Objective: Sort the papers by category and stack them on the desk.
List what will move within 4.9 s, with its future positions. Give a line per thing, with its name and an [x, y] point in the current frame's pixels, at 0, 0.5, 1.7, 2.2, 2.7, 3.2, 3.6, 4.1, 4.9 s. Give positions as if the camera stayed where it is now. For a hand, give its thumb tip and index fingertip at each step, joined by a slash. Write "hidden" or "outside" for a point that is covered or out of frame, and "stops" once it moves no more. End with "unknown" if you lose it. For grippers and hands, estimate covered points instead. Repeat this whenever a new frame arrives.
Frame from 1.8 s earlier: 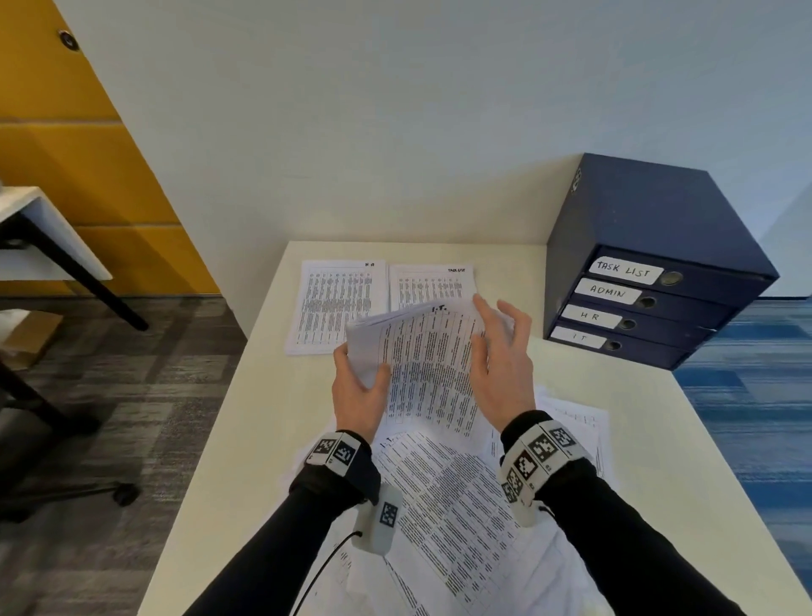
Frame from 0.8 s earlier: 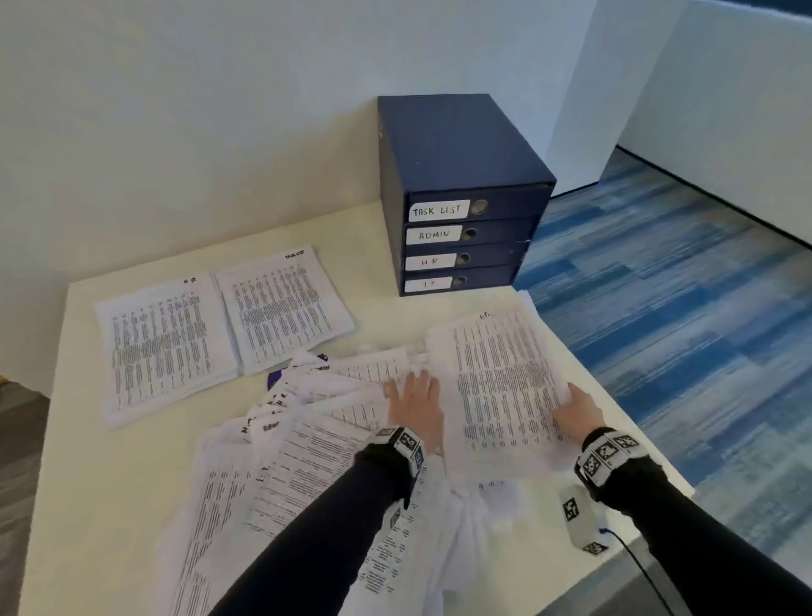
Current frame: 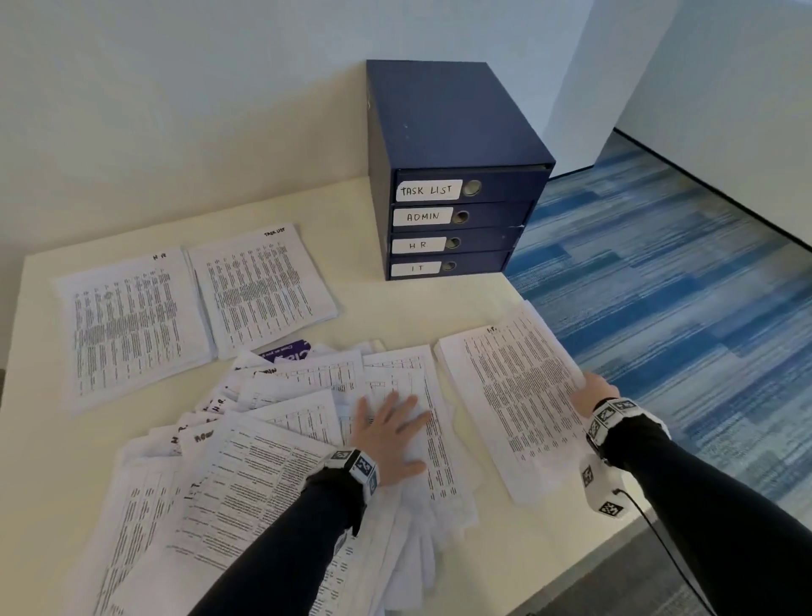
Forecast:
stack of printed sheets marked IT: [244, 511] [244, 511] outside outside [274, 602] [296, 580] [303, 606] [306, 605] [329, 585]
left hand: [426, 460]/[429, 407] [396, 414]/[395, 380] [195, 478]/[202, 473] [208, 470]/[195, 485] [198, 494]/[190, 499] [160, 524]/[159, 532] [167, 542]/[163, 511] [198, 532]/[187, 539] [193, 538]/[187, 535]
right hand: [570, 390]/[573, 391] [467, 384]/[476, 364] [266, 473]/[278, 440] [271, 443]/[280, 433] [301, 438]/[316, 445] [347, 419]/[347, 434] [335, 456]/[344, 454] [324, 461]/[332, 460] [339, 466]/[344, 442]

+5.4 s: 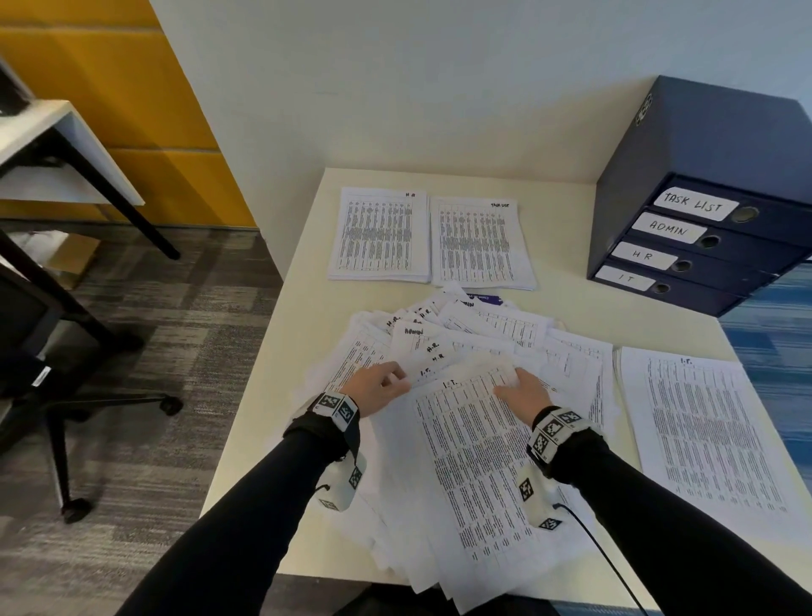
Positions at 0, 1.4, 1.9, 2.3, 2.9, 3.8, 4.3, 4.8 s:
stack of printed sheets marked IT: [480, 467] [557, 276] [695, 421] [694, 414] stops
stack of printed sheets marked HR: hidden [499, 438] [499, 438] [499, 438] [462, 455] [456, 463] [461, 466] [464, 468]
left hand: [408, 386]/[402, 381] [497, 278]/[480, 257] [632, 398]/[623, 365] [526, 331]/[531, 330] [413, 376]/[407, 365] [414, 374]/[409, 360] [419, 370]/[430, 364] [418, 368]/[412, 372]
right hand: [493, 386]/[511, 368] [604, 300]/[608, 282] [751, 421]/[765, 412] [602, 370]/[593, 361] [457, 418]/[480, 395] [476, 407]/[480, 403] [469, 401]/[478, 395] [469, 393]/[481, 387]

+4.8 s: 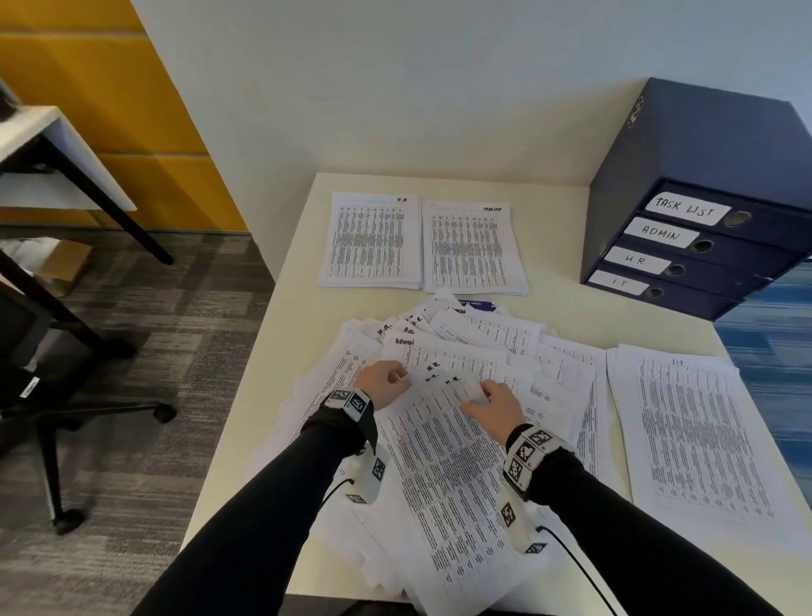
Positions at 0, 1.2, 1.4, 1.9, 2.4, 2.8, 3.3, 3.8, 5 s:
stack of printed sheets marked HR: [450, 488] [404, 438] [403, 441] [399, 457] [393, 455] [388, 466] [380, 468] [388, 485] [404, 463]
printed sheet marked HR: hidden [458, 368] [457, 368] [454, 354] [449, 254] [450, 394] [421, 410] [439, 418] [422, 478]
left hand: [409, 378]/[403, 382] [325, 411]/[323, 396] [325, 412]/[323, 398] [325, 410]/[319, 399] [316, 391]/[313, 376] [315, 393]/[315, 377] [336, 368]/[313, 371] [330, 419]/[321, 388] [329, 435]/[321, 419]
right hand: [461, 403]/[474, 397] [425, 322]/[433, 328] [423, 319]/[421, 326] [446, 299]/[447, 307] [532, 206]/[531, 208] [513, 335]/[512, 329] [480, 345]/[477, 341] [496, 348]/[494, 346] [388, 333]/[395, 333]

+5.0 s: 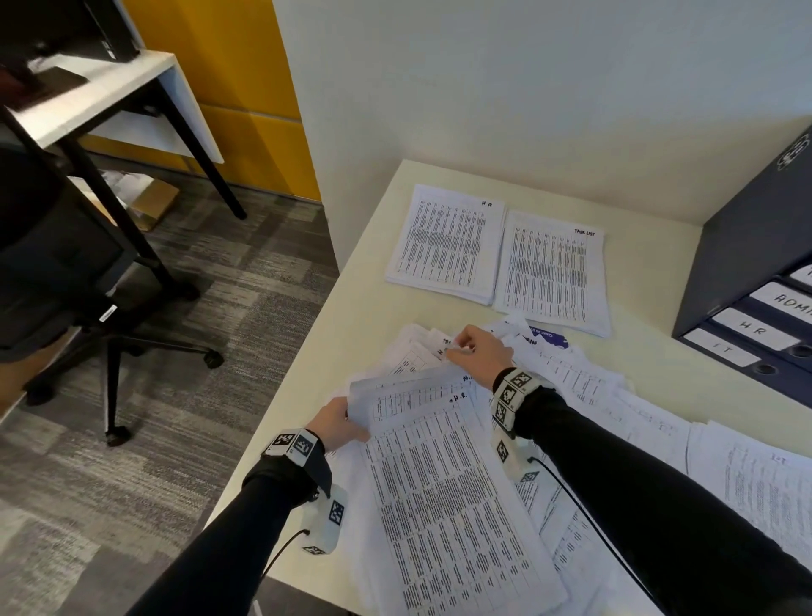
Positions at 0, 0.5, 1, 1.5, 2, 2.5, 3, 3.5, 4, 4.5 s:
stack of printed sheets marked HR: [450, 505] [452, 507] [448, 499] [472, 487] [466, 494] [468, 511] [470, 517] [467, 526] stops
printed sheet marked HR: [425, 362] [474, 330] [549, 391] [476, 477] hidden hidden hidden hidden hidden hidden
left hand: [369, 439]/[362, 417] [372, 437]/[379, 419] [388, 392]/[377, 350] [427, 369]/[423, 390] [426, 388]/[410, 396] [418, 383]/[412, 400] [418, 389]/[406, 396] [415, 381]/[405, 401] stops
right hand: [450, 349]/[457, 350] [536, 273]/[528, 274] [664, 321]/[659, 312] [546, 399]/[560, 388] [537, 427]/[541, 413] [532, 454]/[541, 457] [533, 445]/[537, 440] [525, 442]/[539, 456] [531, 446]/[533, 433] [529, 443]/[544, 422]

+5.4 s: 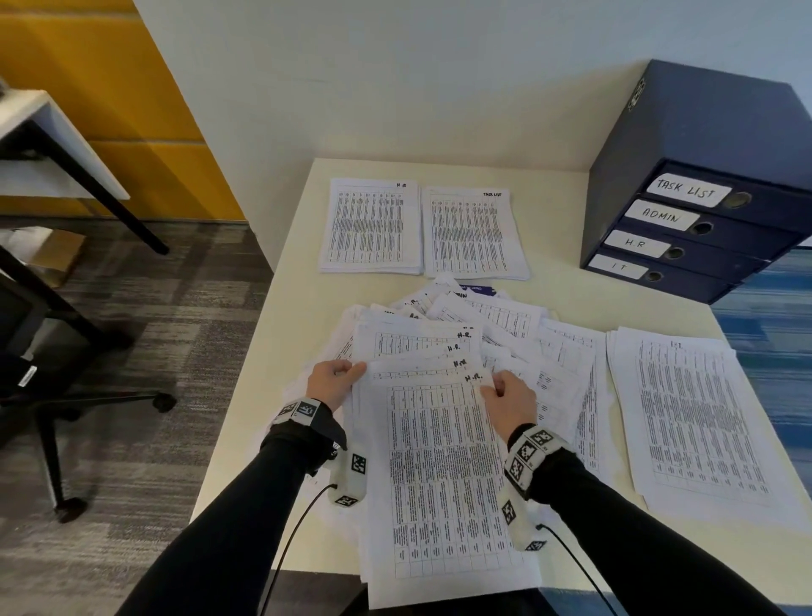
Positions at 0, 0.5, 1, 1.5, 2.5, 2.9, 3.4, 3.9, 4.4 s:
stack of printed sheets marked HR: [441, 470] [438, 473] [444, 469] [403, 437] [379, 444] [382, 444] [379, 440] [393, 447] [397, 443]
printed sheet marked HR: hidden hidden hidden hidden [440, 318] [437, 244] [485, 390] [428, 435] [433, 434]
left hand: [365, 365]/[352, 381] [372, 364]/[356, 377] [358, 349]/[350, 368] [336, 383]/[317, 357] [315, 385]/[299, 360] [319, 383]/[307, 355] [319, 378]/[309, 353] [346, 377]/[313, 356] [341, 382]/[319, 353]
right hand: [484, 385]/[486, 383] [476, 386]/[483, 371] [484, 389]/[488, 396] [462, 319]/[457, 313] [424, 285]/[424, 293] [496, 163]/[495, 165] [536, 306]/[537, 300] [436, 302]/[436, 299] [434, 289]/[429, 288]

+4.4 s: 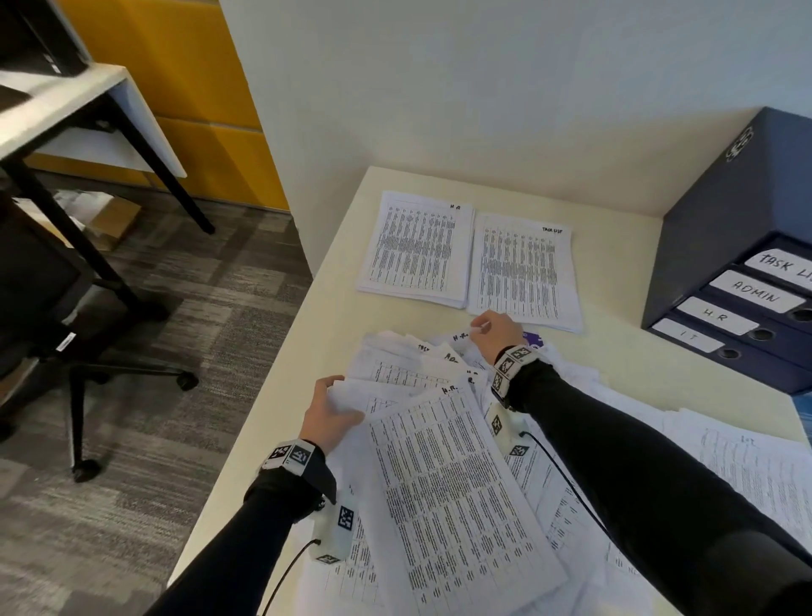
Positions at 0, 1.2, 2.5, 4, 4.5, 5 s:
stack of printed sheets marked HR: [412, 498] [423, 505] [482, 496] [496, 522] [505, 529] [515, 426]
printed sheet marked HR: [453, 495] [449, 515] hidden hidden hidden hidden
printed sheet marked HR: [480, 353] [505, 373] [485, 507] [496, 522] hidden hidden
printed sheet marked HR: hidden hidden hidden [495, 286] [495, 521] [517, 419]
left hand: [363, 419]/[343, 381] [366, 411]/[348, 376] [434, 375]/[423, 364] [479, 136]/[473, 149] [540, 399]/[531, 405] [486, 329]/[432, 301]
right hand: [476, 331]/[471, 329] [629, 312]/[621, 313] [524, 466]/[523, 445] [551, 472]/[545, 447] [569, 425]/[548, 431] [581, 416]/[588, 389]

